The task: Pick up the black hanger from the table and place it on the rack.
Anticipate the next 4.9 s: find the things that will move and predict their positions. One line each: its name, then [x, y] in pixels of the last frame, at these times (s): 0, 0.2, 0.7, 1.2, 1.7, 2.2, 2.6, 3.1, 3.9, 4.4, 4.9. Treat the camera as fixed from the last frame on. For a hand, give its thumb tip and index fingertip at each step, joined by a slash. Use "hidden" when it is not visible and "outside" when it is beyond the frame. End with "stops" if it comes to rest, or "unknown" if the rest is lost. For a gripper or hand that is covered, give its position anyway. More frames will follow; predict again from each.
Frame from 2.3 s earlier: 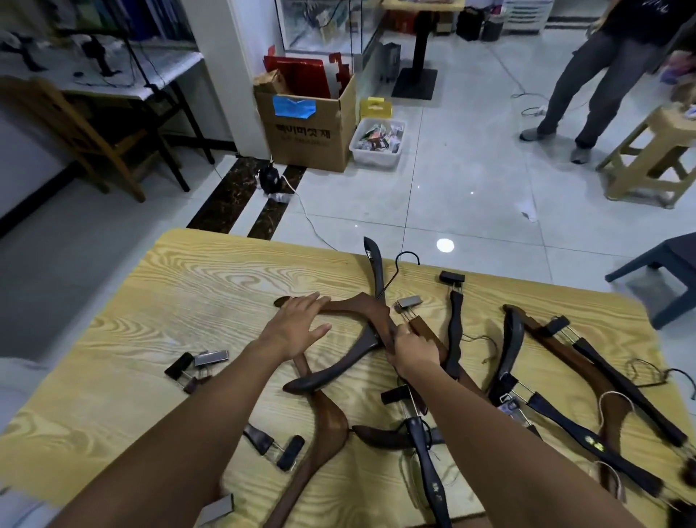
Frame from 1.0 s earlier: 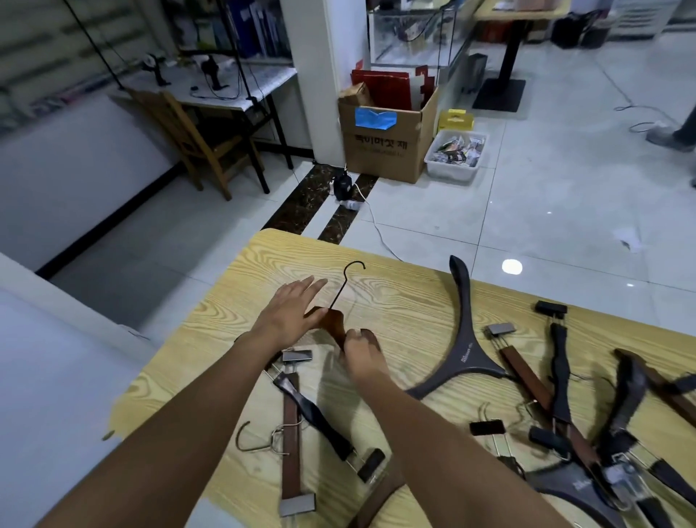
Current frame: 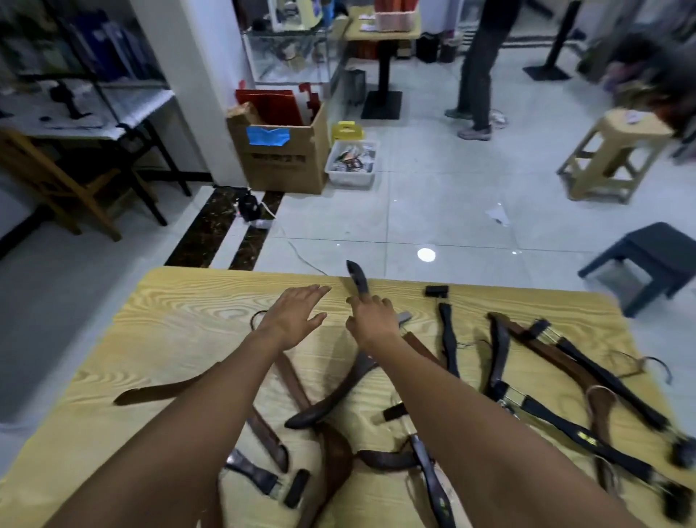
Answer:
wide black coat hanger: [365, 359] [365, 359] [365, 359] [380, 347] [375, 349] [366, 352] [358, 350] [354, 350] [333, 334] [293, 332] [306, 343]
wooden trouser hanger with metal clips: [422, 351] [422, 351] [422, 351] [422, 351] [422, 351] [422, 351] [422, 351] [428, 354] [454, 348] [449, 357] [487, 428]
left hand: [325, 311]/[328, 282] [362, 313]/[369, 288] [372, 332]/[397, 315] [369, 318]/[388, 318] [368, 341]/[375, 325] [360, 342]/[364, 320] [352, 336]/[351, 311] [346, 336]/[350, 311] [320, 328]/[323, 303] [274, 331]/[267, 304] [282, 352]/[267, 328]
right hand: [352, 316]/[351, 299] [395, 306]/[396, 288] [437, 321]/[438, 304] [428, 322]/[428, 308] [428, 314]/[429, 300] [426, 312]/[425, 297] [432, 314]/[428, 296] [422, 364]/[432, 347] [448, 351]/[456, 335] [437, 358]/[438, 339] [418, 348]/[414, 312]

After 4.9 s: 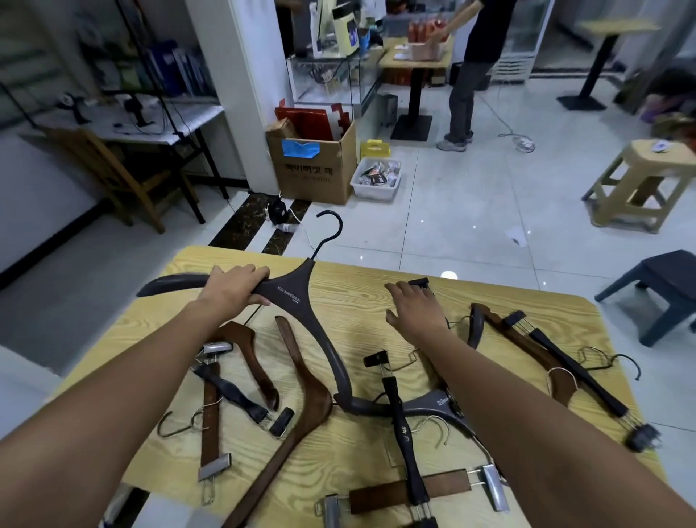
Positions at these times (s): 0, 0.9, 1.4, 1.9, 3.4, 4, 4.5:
wide black coat hanger: [291, 290] [259, 354] [275, 346] [271, 344] [296, 345] [313, 339] [327, 344]
black trouser hanger with clips: [402, 432] [402, 432] [404, 432] [434, 383] [475, 373] [495, 371] [504, 351]
left hand: [273, 297]/[264, 279] [238, 367]/[230, 345] [257, 361]/[247, 338] [253, 359]/[242, 335] [278, 356]/[269, 332] [297, 349]/[290, 324] [311, 354]/[303, 328]
right hand: [387, 309]/[388, 281] [398, 441]/[408, 409] [416, 448]/[411, 427] [439, 390]/[436, 373] [461, 405]/[463, 391] [480, 391]/[469, 355] [519, 375]/[510, 361]

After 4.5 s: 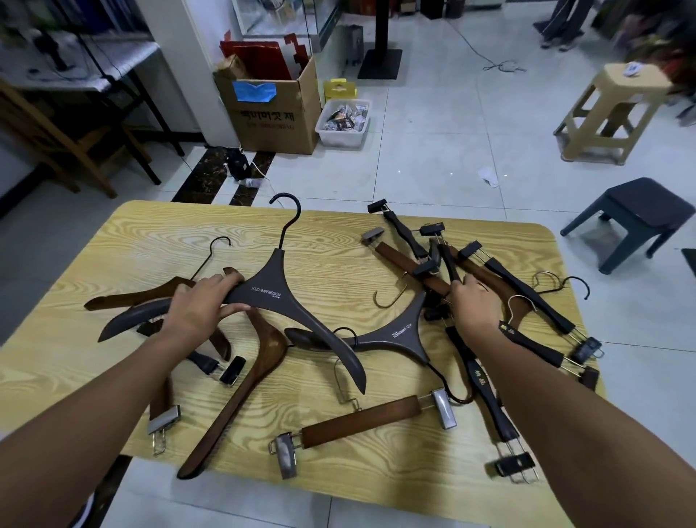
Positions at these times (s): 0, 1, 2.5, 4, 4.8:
wide black coat hanger: [269, 288] [257, 299] [211, 309] [197, 287] [194, 317]
wide black coat hanger: [403, 332] [403, 332] [394, 333] [374, 321] [388, 320]
black trouser hanger with clips: [457, 283] [446, 296] stops
left hand: [251, 300]/[242, 274] [236, 311]/[227, 286] [191, 321]/[182, 295] [175, 301]/[167, 272] [169, 331]/[162, 296]
right hand: [468, 303]/[460, 292] [408, 346]/[404, 313] [343, 316]/[358, 304] [351, 320]/[379, 323] [400, 373]/[413, 337]

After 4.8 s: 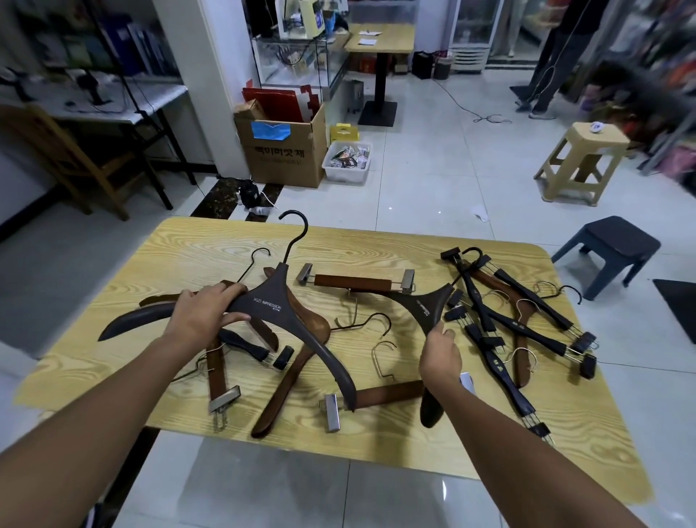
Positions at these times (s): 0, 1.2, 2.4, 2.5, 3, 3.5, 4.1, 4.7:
wide black coat hanger: [271, 299] [287, 279] [123, 278] [91, 283] outside outside hidden hidden
wide black coat hanger: [427, 307] [449, 256] [299, 219] [273, 217] [153, 248] outside outside hidden
left hand: [253, 308]/[245, 281] [271, 288]/[262, 262] [96, 298]/[77, 280] [61, 306]/[40, 287] outside outside unknown
right hand: [437, 353]/[446, 324] [474, 310]/[477, 262] [309, 239]/[333, 238] [285, 238]/[309, 237] [177, 263]/[199, 249] [51, 331]/[85, 311] outside unknown

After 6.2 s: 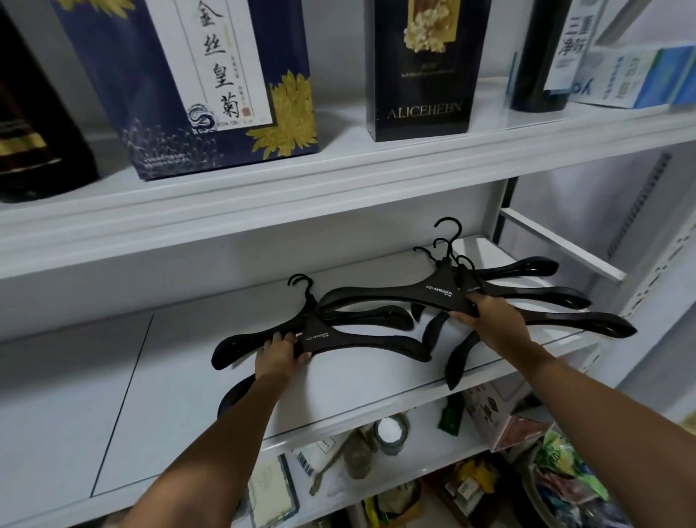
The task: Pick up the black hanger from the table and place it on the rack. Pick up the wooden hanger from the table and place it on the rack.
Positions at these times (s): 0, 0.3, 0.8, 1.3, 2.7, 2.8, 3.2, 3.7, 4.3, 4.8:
wide black coat hanger: [319, 335] [292, 370] [292, 370] [292, 370] [292, 370] [292, 370] hidden hidden hidden hidden
wide black coat hanger: [440, 288] [398, 301] [322, 366] [319, 366] [307, 407] [307, 407] hidden hidden hidden hidden
left hand: [308, 351]/[293, 340] [265, 324]/[262, 318] [260, 355]/[257, 337] [293, 385]/[281, 347] [373, 310]/[383, 275] [419, 321]/[432, 283] outside unknown
right hand: [449, 312]/[465, 310] [415, 316]/[429, 304] [342, 377]/[352, 354] [351, 409]/[362, 376] [437, 326]/[449, 299] [494, 349]/[508, 318] outside unknown

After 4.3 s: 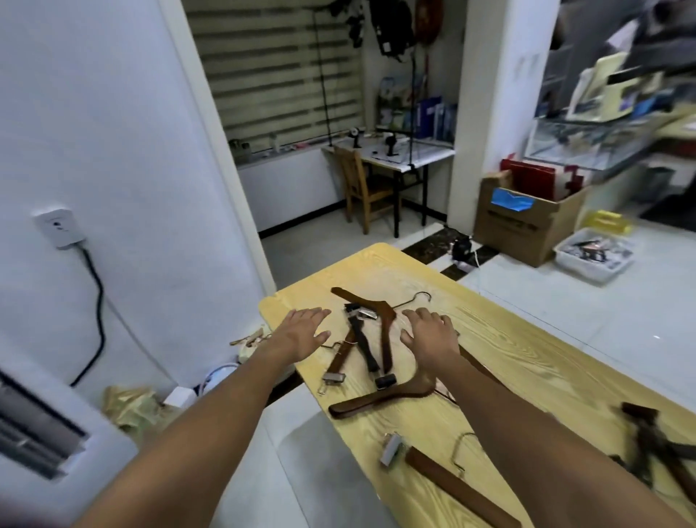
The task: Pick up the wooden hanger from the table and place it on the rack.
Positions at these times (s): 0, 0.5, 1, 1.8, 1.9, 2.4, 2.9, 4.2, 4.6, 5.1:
flat notched wooden hanger: [381, 309] [381, 309] [381, 309] [381, 309] [381, 309] [381, 309] [381, 309] [389, 311] [388, 315] [390, 325]
thick rounded wooden hanger: [420, 384] [420, 384] [420, 384] [417, 363] [418, 365] [423, 369] [450, 354] [484, 316] [462, 304] [436, 305]
left hand: [329, 329]/[328, 306] [382, 332]/[384, 314] [389, 318]/[395, 306] [381, 322]/[389, 314] [381, 325]/[390, 317] [384, 337]/[395, 327] [392, 342]/[405, 332] [392, 300]/[402, 288] [388, 302]/[398, 291] [382, 317]/[391, 297]
right hand: [404, 328]/[404, 310] [464, 343]/[468, 329] [464, 340]/[475, 327] [409, 374]/[430, 378] [406, 377]/[433, 385] [405, 382]/[430, 400] [453, 382]/[465, 385] [497, 339]/[517, 339] [474, 325]/[490, 326] [446, 325]/[458, 323]

